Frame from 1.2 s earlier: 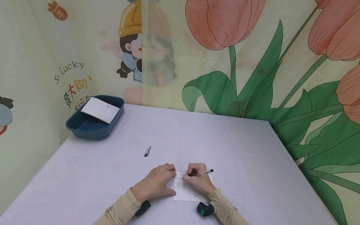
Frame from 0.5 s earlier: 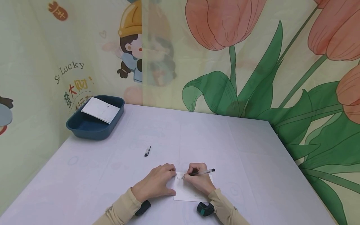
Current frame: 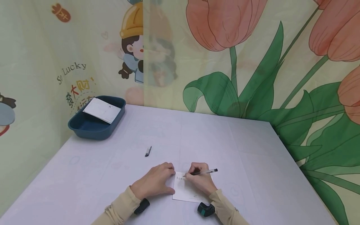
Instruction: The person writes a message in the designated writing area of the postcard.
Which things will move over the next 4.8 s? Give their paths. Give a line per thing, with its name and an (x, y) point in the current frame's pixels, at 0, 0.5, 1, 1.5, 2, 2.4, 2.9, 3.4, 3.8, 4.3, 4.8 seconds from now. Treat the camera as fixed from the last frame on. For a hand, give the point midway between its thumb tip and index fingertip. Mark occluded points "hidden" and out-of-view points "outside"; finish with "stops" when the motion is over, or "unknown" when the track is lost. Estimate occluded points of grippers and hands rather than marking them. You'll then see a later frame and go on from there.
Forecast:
clear pen with black grip: (201, 173) (204, 172) (205, 171) (206, 171) (207, 170) (207, 169) (205, 169) (202, 170) (200, 170) (199, 169) (194, 160)
clear pen cap with black clip: (148, 151) (149, 151) (150, 150) (150, 150) (160, 158) (174, 166) (181, 169) (181, 170) (180, 170) (179, 168) (179, 162)
left hand: (173, 184) (157, 158) (145, 155) (144, 153) (155, 159) (169, 168) (176, 172) (181, 172) (182, 171) (180, 169) (177, 164)
right hand: (188, 177) (190, 176) (191, 175) (192, 174) (193, 172) (191, 169) (189, 169) (185, 170) (185, 169) (185, 166) (196, 160)

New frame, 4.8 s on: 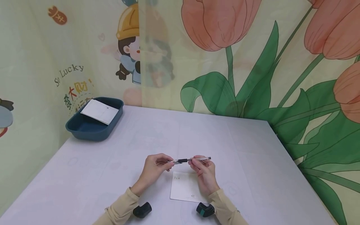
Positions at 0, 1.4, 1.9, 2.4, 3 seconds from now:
clear pen with black grip: (191, 160) (198, 164) (214, 169) (217, 175) (216, 177)
clear pen cap with black clip: (176, 162) (190, 175) (213, 184) (215, 190) (218, 192)
left hand: (173, 164) (177, 172) (159, 156) (156, 156) unknown
right hand: (193, 159) (200, 161) (212, 165) (215, 170) (215, 171)

